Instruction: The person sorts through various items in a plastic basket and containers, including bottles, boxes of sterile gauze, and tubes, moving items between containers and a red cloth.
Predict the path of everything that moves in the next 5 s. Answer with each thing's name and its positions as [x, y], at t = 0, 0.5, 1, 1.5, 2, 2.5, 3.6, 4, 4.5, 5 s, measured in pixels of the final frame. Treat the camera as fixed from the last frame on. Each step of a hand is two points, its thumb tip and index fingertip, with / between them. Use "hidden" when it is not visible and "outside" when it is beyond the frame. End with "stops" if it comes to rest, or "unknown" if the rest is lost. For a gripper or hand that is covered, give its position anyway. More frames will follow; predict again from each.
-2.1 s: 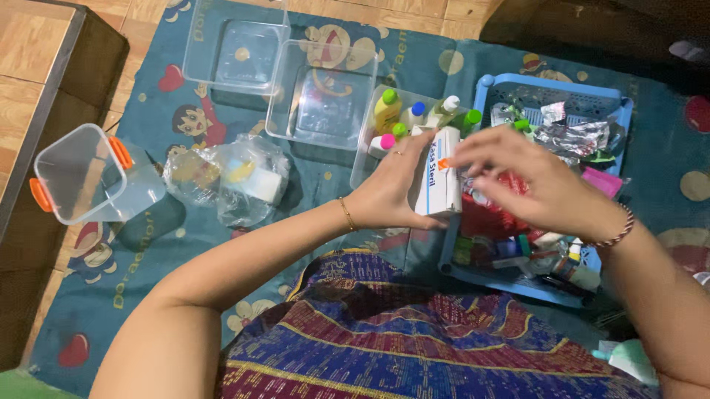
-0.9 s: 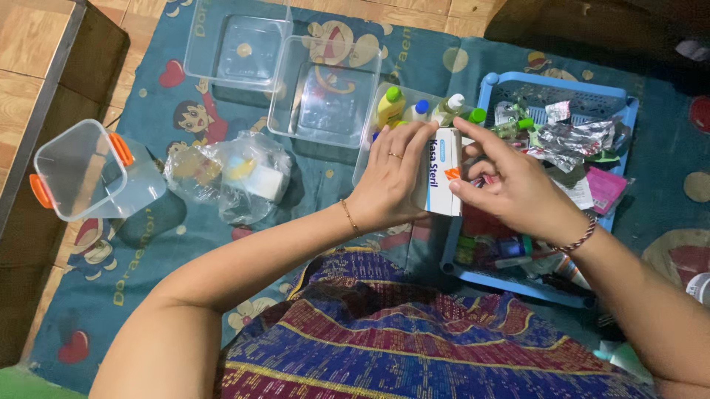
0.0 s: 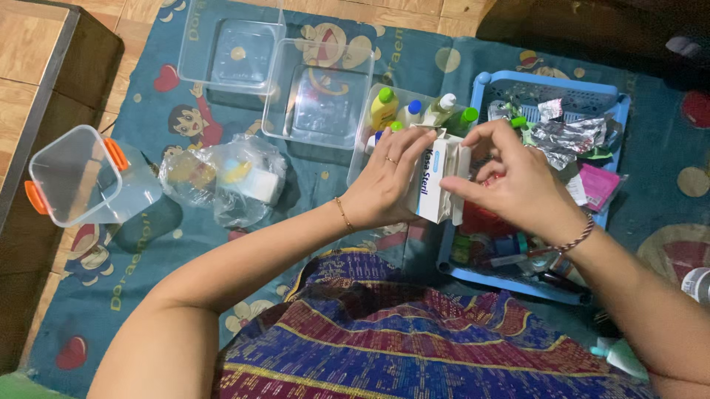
white Kasa Steril gauze box: [439, 177] [438, 180] [441, 180] [442, 175] [439, 175] [442, 175] [437, 173] [439, 158] [435, 157] [452, 160]
left hand: [425, 221]/[429, 135] [423, 224]/[421, 132] [431, 230]/[424, 131] [427, 222]/[420, 126] [434, 217]/[424, 128] [436, 209]/[427, 129] [433, 219]/[429, 126] [437, 212]/[420, 115] [438, 208]/[420, 106] [452, 217]/[459, 122]
right hand: [453, 190]/[472, 150] [474, 168]/[463, 138] [476, 163]/[461, 136] [483, 154]/[464, 127] [453, 176]/[452, 132] [453, 174]/[455, 137] [451, 170]/[443, 129] [459, 159]/[455, 109] [445, 189]/[445, 124] [475, 154]/[464, 114]

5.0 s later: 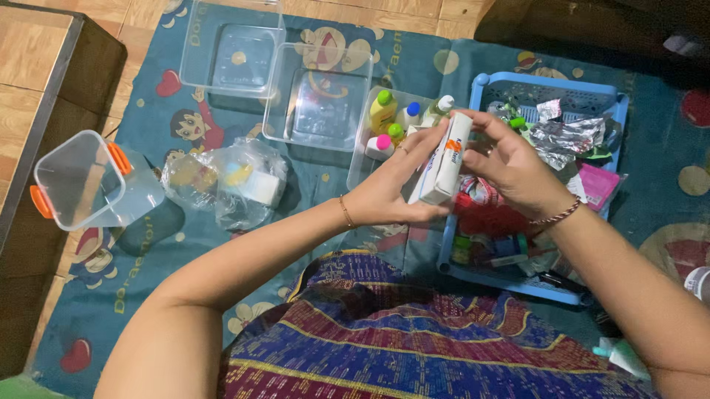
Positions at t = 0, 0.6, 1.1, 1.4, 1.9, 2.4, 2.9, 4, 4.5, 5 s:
white Kasa Steril gauze box: [443, 161] [438, 160] [446, 160] [449, 155] [450, 162] [451, 169] [440, 192] [447, 161] [439, 169] [442, 171]
red cloth: [483, 206] [479, 198] [479, 198] [537, 160] [431, 174] [534, 134] [443, 167] [412, 215] [486, 193] [497, 147]
left hand: [444, 217]/[447, 123] [414, 185]/[436, 142] [428, 185]/[448, 144] [433, 183]/[450, 138] [440, 190]/[445, 161] [436, 158]/[449, 148] [417, 132]/[452, 135] [409, 130]/[443, 145] [402, 127]/[435, 135] [404, 125]/[439, 138]
right hand: [464, 154]/[453, 116] [482, 216]/[478, 180] [488, 195]/[477, 179] [560, 142]/[539, 127] [452, 181]/[416, 154] [544, 133]/[542, 123] [479, 169]/[448, 151] [445, 220]/[418, 207] [520, 185]/[487, 179] [496, 158]/[488, 141]

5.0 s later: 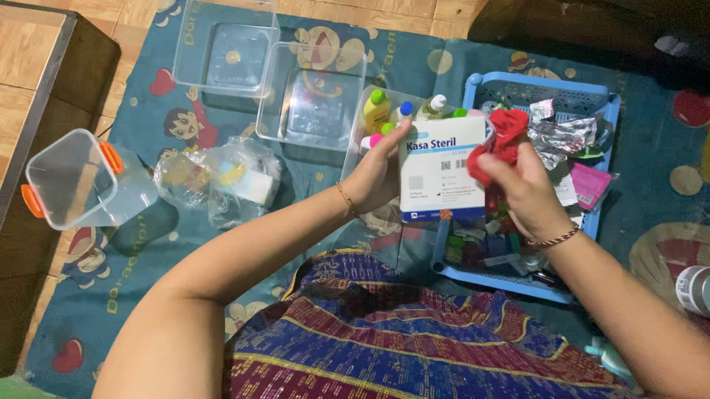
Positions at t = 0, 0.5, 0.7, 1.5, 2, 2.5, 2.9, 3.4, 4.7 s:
white Kasa Steril gauze box: [443, 168] [457, 157] [445, 151] [421, 173] [409, 175] [411, 175] [411, 176] [405, 179] [392, 172]
red cloth: [499, 144] [503, 140] [475, 147] [403, 179] [483, 133] [486, 170] [481, 180] stops
left hand: [406, 122]/[440, 136] [421, 156]/[414, 140] [434, 164]/[422, 131] [387, 131]/[428, 151] [369, 126]/[415, 149] [373, 129]/[415, 153] [375, 129]/[417, 154] [384, 135]/[416, 156] [370, 178]/[372, 157]
right hand: [497, 156]/[489, 139] [480, 154]/[507, 114] [464, 159]/[493, 117] [424, 206]/[397, 186] [504, 135]/[502, 98] [491, 173]/[494, 150] [496, 158]/[496, 149] [443, 159]/[433, 123] [395, 184]/[394, 165]

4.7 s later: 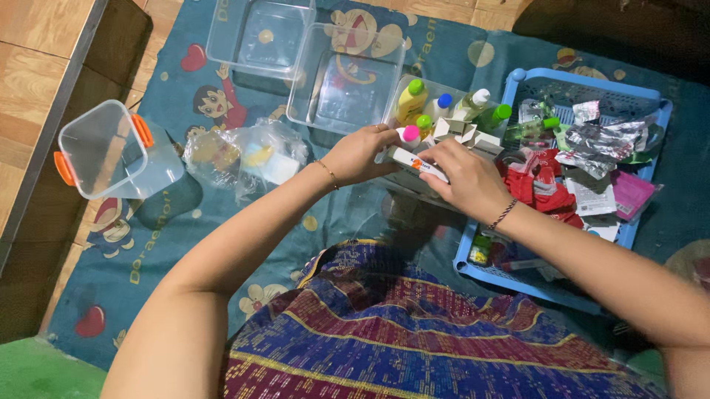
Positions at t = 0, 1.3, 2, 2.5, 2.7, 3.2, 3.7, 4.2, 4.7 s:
white Kasa Steril gauze box: [419, 166] [406, 180] [410, 184] [411, 183] [410, 183] [411, 186] [412, 182] [411, 183] [418, 193]
left hand: [395, 171]/[399, 149] [386, 184]/[389, 166] [394, 183]/[386, 168] [394, 181]/[385, 167] [393, 183]/[385, 168] [394, 183]/[388, 170] [394, 180]/[388, 166] [393, 179]/[387, 166] [399, 189]/[396, 180]
right hand: [422, 178]/[423, 158] [414, 197]/[414, 176] [424, 189]/[420, 175] [446, 205]/[442, 190] [448, 205]/[436, 188] [442, 194]/[444, 187] [448, 201]/[445, 188] [460, 188]/[460, 175] [475, 173]/[475, 160]

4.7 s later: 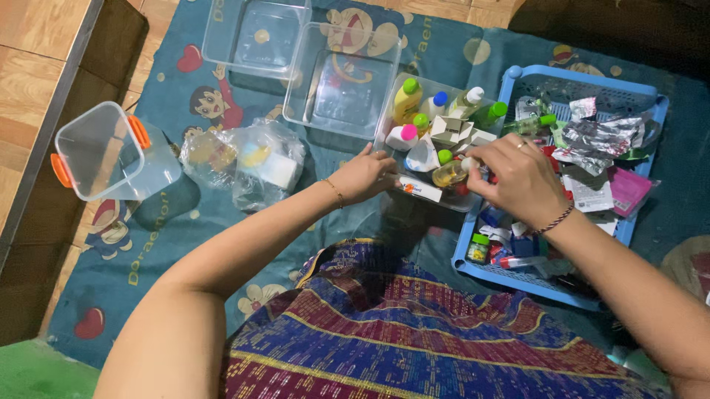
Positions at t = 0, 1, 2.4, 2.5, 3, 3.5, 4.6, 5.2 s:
small amber bottle with white cap: [451, 173] [389, 158] [399, 160] stops
clear baby oil bottle with blue cap: hidden hidden hidden hidden [581, 259] [581, 259] [554, 249] [590, 233]
left hand: [396, 186]/[394, 176] [369, 163]/[374, 160] [377, 163]/[382, 157] [383, 160]/[391, 151] [460, 177]/[471, 163] [517, 205]/[531, 193] [515, 225]/[533, 221] [518, 222]/[531, 218]
right hand: [472, 168]/[472, 156] [398, 158]/[397, 149] [434, 144]/[424, 133] [460, 128]/[455, 123] [596, 130]/[590, 125] [695, 174]/[695, 161] [578, 229]/[579, 229] [617, 222]/[618, 219]

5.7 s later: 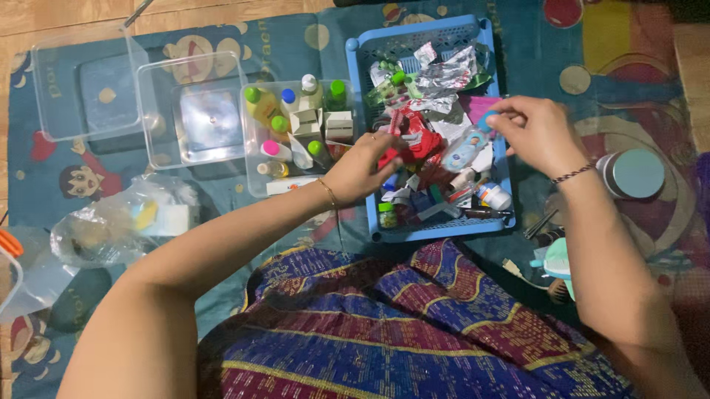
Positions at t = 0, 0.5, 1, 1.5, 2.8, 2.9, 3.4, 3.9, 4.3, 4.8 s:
red cloth: [413, 135] [413, 135] [398, 139] [421, 122] [305, 143] [306, 139] [318, 121] [340, 133] stops
clear baby oil bottle with blue cap: [468, 145] [366, 161] [331, 158] [320, 161] [317, 185] [319, 181] [325, 170] [318, 154] stops
left hand: [400, 163]/[404, 145] [352, 141]/[384, 157] [311, 142]/[344, 154] [297, 147]/[335, 155] [307, 155]/[331, 179] [306, 152]/[331, 178] [306, 142]/[339, 169] [294, 139]/[331, 144] [291, 137]/[327, 161] [295, 134]/[318, 137]
right hand: [492, 120]/[494, 111] [381, 125]/[376, 118] [395, 163]/[384, 119] [420, 112]/[414, 99] [313, 157]/[304, 122] [315, 151]/[304, 119] [326, 123]/[322, 105] [339, 133]/[338, 117] [333, 144]/[336, 145] [325, 156]/[327, 136]

